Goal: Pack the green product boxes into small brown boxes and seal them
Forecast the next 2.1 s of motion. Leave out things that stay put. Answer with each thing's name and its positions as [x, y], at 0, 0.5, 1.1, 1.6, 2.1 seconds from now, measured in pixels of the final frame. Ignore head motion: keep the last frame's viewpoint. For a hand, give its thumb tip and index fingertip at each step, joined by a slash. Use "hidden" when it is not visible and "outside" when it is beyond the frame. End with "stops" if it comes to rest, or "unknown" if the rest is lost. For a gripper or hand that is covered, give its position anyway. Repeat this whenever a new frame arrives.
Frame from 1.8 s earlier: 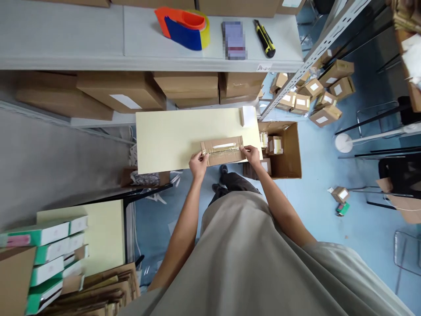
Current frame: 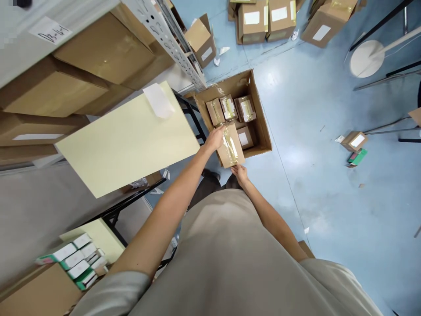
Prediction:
left hand: [220, 137]/[226, 127] [212, 163]/[214, 159] [200, 175]/[205, 169] [127, 219]/[131, 214] [95, 281]/[94, 274]
right hand: [236, 162]/[234, 164] [235, 164]/[234, 167] [217, 164]/[217, 166] [132, 212]/[142, 203] [81, 287]/[93, 273]

